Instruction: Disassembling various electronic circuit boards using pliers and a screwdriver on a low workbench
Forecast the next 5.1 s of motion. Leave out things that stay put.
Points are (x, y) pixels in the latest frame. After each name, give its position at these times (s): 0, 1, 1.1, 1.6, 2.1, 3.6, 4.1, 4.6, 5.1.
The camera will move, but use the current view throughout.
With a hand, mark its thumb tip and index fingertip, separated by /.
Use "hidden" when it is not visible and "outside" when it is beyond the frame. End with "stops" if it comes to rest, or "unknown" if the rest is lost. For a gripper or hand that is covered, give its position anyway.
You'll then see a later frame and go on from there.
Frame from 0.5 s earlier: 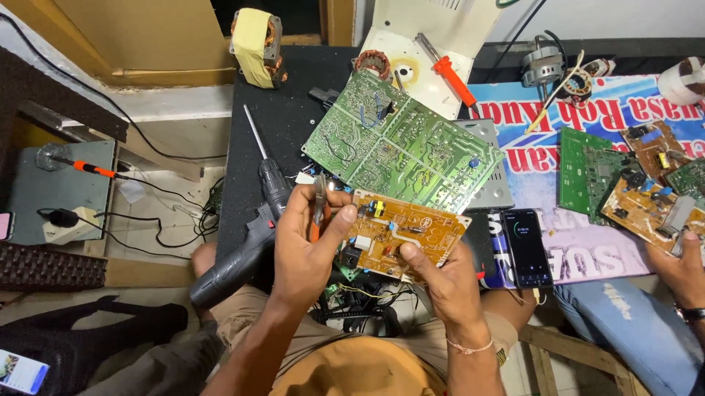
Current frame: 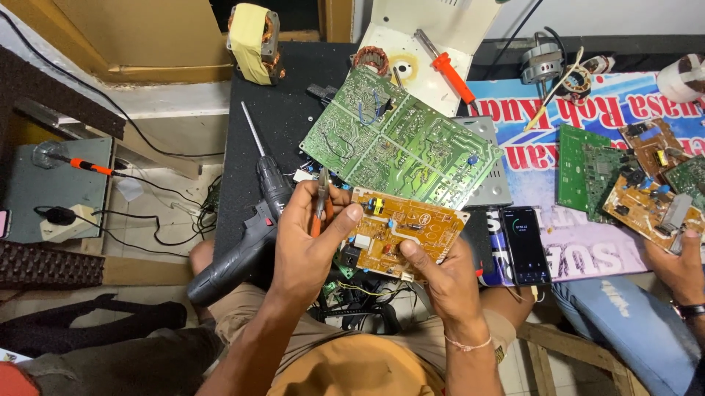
orange circuit board with green underside: (401, 235) (419, 228) (424, 225) (411, 225) (406, 225) (267, 116) (283, 139) (320, 169) (341, 200)
orange-handled cutting pliers: (321, 205) (293, 203) (285, 205) (325, 238) (321, 238) (230, 185) (254, 206) (287, 275) (237, 226)
left hand: (353, 215)/(341, 200) (323, 207)/(316, 196) (315, 210)/(309, 201) (357, 253)/(345, 237) (351, 249)/(343, 234) (245, 169)/(234, 168) (269, 192)/(259, 186) (289, 237)/(286, 253) (275, 229)/(262, 228)
right hand: (407, 248)/(406, 239) (439, 237)/(436, 228) (444, 229)/(439, 221) (434, 229)/(426, 215) (432, 231)/(425, 218) (478, 244)/(475, 224) (469, 244)/(470, 228) (462, 245)/(463, 235) (391, 247)/(403, 224)

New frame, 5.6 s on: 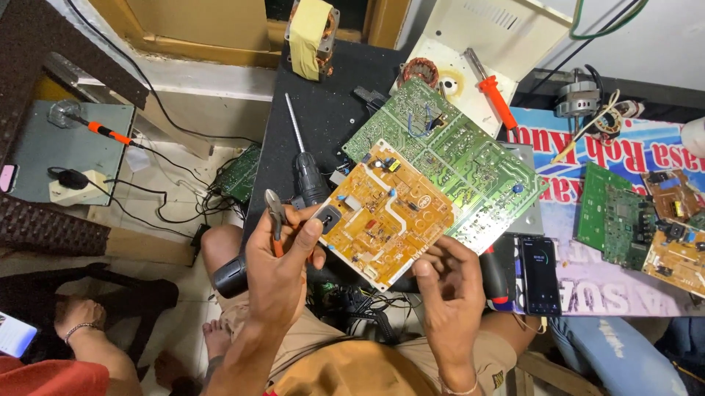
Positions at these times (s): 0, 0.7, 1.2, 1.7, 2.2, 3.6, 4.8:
orange circuit board with green underside: (386, 213) (405, 202) (424, 200) (428, 200) (433, 203) (432, 206) (299, 122)
orange-handled cutting pliers: (277, 222) (302, 225) (338, 236) (333, 230) (334, 229) (348, 225) (240, 129)
left hand: (313, 228)/(301, 225) (337, 230)/(326, 223) (377, 249)/(361, 236) (359, 231)/(358, 228) (364, 229)/(359, 223) (385, 239)/(381, 219) (272, 128)/(253, 120)
right hand: (417, 265)/(437, 238) (404, 262)/(401, 241) (410, 263)/(412, 240) (414, 261)/(416, 243) (416, 259)/(421, 247) (417, 266)/(418, 241) (487, 229)/(511, 211)

